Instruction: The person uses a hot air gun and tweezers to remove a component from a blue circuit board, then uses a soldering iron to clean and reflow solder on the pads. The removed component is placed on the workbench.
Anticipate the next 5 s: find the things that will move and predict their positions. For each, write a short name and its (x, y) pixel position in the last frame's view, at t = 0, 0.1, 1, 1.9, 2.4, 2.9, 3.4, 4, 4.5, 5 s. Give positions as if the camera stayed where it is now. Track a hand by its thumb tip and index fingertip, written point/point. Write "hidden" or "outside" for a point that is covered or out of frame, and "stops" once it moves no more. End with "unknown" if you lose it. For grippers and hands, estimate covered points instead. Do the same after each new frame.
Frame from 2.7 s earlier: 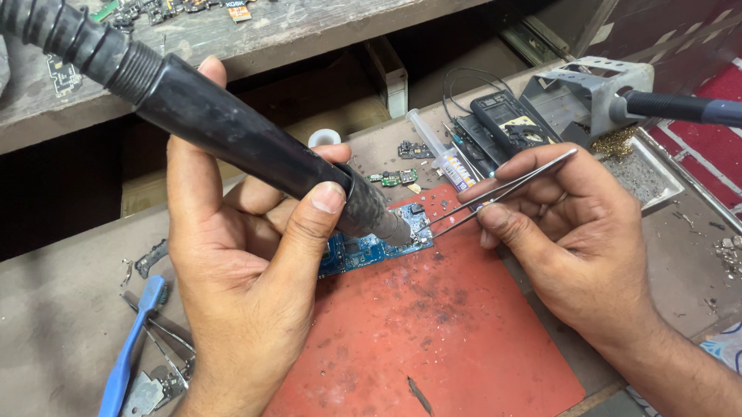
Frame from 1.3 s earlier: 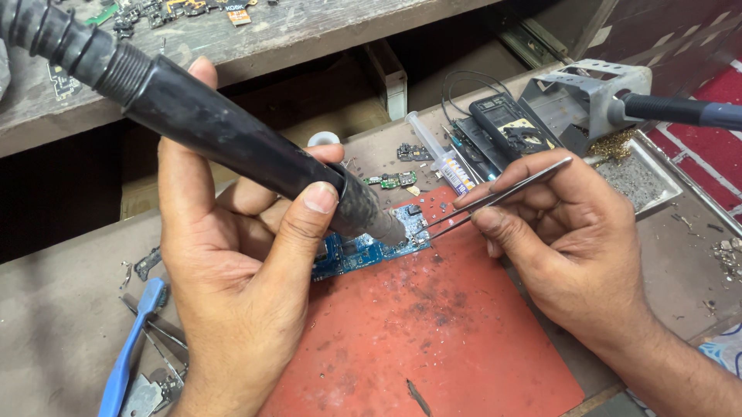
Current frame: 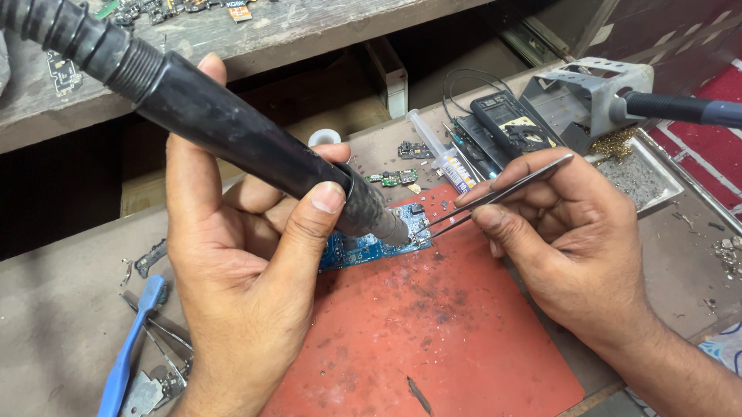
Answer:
black hot air gun: (246, 137) (247, 137) (247, 137) (251, 139) (243, 135) (224, 133) (229, 133) (218, 142) (256, 162) (252, 161)
metal tweezers: (496, 195) (496, 194) (497, 197) (498, 197) (524, 176) (488, 123) (518, 155) (491, 206) stops
blue-handled soldering iron: (703, 111) (703, 111) (703, 111) (703, 111) (703, 111) (703, 111) (703, 111) (703, 111) outside outside
left hand: (330, 187)/(199, 77) (330, 187)/(200, 77) (332, 191)/(203, 82) (332, 190)/(203, 80) (328, 188)/(196, 74) (320, 177)/(173, 68) (321, 177)/(173, 65) (323, 188)/(173, 84) (275, 158)/(275, 141) (271, 151)/(272, 137)
right hand: (486, 210)/(498, 183) (485, 210)/(499, 183) (487, 211)/(501, 186) (488, 210)/(501, 185) (514, 192)/(523, 162) (482, 166)/(496, 132) (509, 150)/(519, 157) (522, 175)/(530, 167) (710, 130)/(738, 125) outside

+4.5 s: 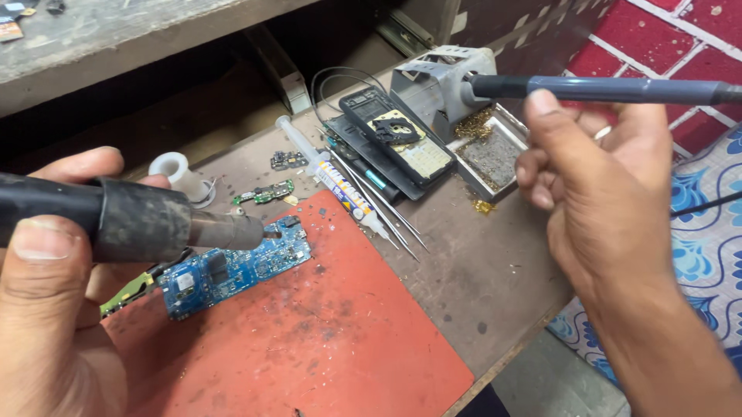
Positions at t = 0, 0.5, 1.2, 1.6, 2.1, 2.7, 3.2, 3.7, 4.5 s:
black hot air gun: (52, 204) (53, 203) (96, 186) (176, 76) outside outside (249, 21) outside (268, 24)
blue-handled soldering iron: (586, 89) (678, 97) (622, 152) (606, 154) (610, 152) (595, 155) (603, 154) (615, 153) (604, 156)
left hand: (56, 198)/(96, 174) (53, 190)/(98, 170) (104, 179)/(135, 158) (223, 101)/(201, 87) (300, 48)/(292, 12) (335, 41)/(329, 28) (324, 43)/outside (330, 39)/(332, 33) (353, 37)/outside
right hand: (541, 100)/(567, 92) (655, 83)/(644, 82) (548, 124)/(545, 115) (534, 140)/(538, 122) (535, 138)/(533, 126) (523, 140)/(525, 123) (528, 138)/(526, 121) stops

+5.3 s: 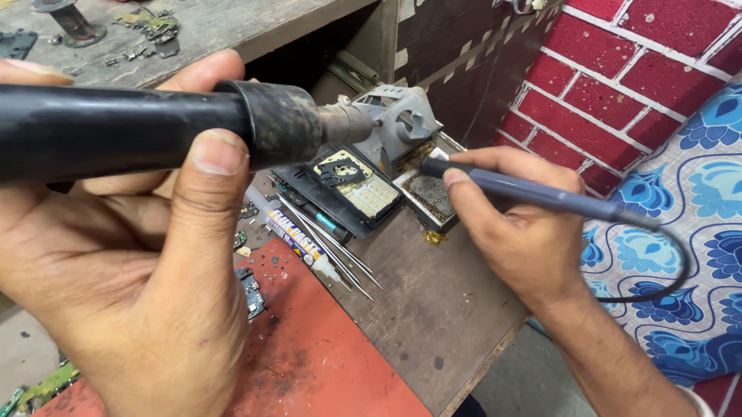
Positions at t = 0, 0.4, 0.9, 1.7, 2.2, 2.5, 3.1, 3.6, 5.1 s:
black hot air gun: (139, 131) (118, 124) (113, 123) (113, 128) (110, 128) outside outside outside outside
blue-handled soldering iron: (517, 190) (528, 182) (542, 186) (530, 193) (523, 190) (588, 175) (435, 228) (383, 212) (385, 204)
left hand: (221, 140)/(68, 77) (201, 116)/(29, 56) (191, 121)/(27, 58) (196, 121)/(28, 62) (191, 133)/(26, 70) (51, 157)/(80, 111) (18, 311)/outside (66, 308)/outside (81, 309)/outside
right hand: (457, 171)/(455, 158) (463, 171)/(459, 155) (466, 170)/(460, 158) (459, 173)/(456, 161) (467, 169)/(464, 160) (535, 156)/(525, 159) (357, 247)/(347, 229) (316, 263)/(308, 252) (308, 272)/(304, 265)

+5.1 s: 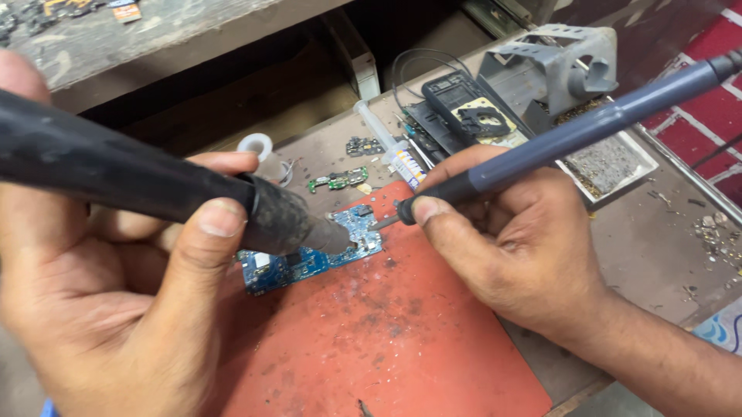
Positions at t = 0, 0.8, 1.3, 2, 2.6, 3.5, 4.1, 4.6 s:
black hot air gun: (122, 174) (168, 194) (168, 195) (164, 194) (163, 196) (114, 171) (119, 179) (117, 178)
blue-handled soldering iron: (539, 151) (539, 167) (532, 177) (535, 173) (536, 169) (525, 173) (514, 175) (515, 171)
left hand: (230, 198)/(38, 96) (229, 201)/(228, 176) (228, 200)/(226, 180) (229, 199)/(221, 175) (227, 200)/(214, 172) (220, 195)/(30, 95) (208, 207)/(70, 117) (214, 203)/(72, 106)
right hand: (428, 214)/(424, 206) (415, 225)/(418, 233) (413, 233)/(417, 234) (414, 228)/(418, 232) (414, 228)/(415, 230) (420, 227)/(414, 216) stops

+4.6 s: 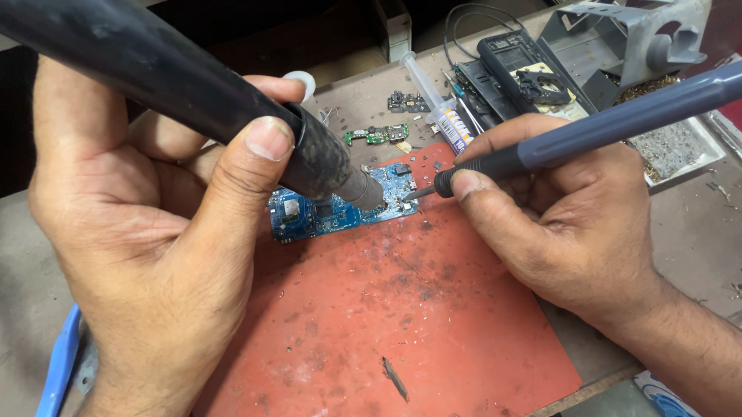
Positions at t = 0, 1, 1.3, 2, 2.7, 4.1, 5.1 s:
left hand: (277, 120)/outside (279, 119)/outside (280, 118)/outside (278, 120)/(148, 10) (278, 117)/outside (284, 119)/outside (281, 126)/(128, 2)

